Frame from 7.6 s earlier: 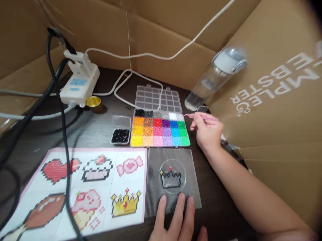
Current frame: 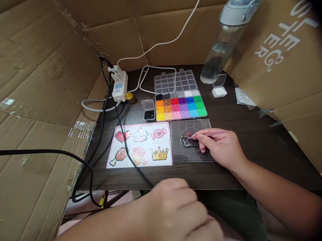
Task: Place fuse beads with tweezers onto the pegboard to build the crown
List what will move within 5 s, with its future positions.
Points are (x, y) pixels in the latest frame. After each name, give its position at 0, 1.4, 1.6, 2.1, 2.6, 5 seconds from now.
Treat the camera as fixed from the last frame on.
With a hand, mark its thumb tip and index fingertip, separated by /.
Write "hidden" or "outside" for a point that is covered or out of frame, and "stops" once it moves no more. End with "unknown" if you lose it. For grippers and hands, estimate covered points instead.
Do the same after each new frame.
left hand: (218, 239)/(216, 232) (235, 213)/(237, 191) (234, 213)/(236, 191) (230, 207)/(237, 192) (229, 207)/(238, 194) unknown

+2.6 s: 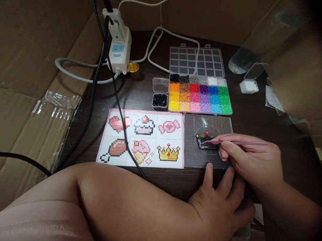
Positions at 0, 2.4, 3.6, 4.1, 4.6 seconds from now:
right hand: (222, 140)/(215, 142) (229, 135)/(220, 143) (225, 136)/(216, 141) (227, 137)/(217, 142) (225, 137)/(220, 147)

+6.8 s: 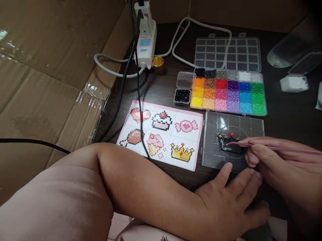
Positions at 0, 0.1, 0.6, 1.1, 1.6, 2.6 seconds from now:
left hand: (251, 224)/(267, 206) (249, 221)/(266, 206) (253, 238)/(264, 200) (249, 222)/(264, 200) (251, 223)/(265, 200) (252, 227)/(263, 202)

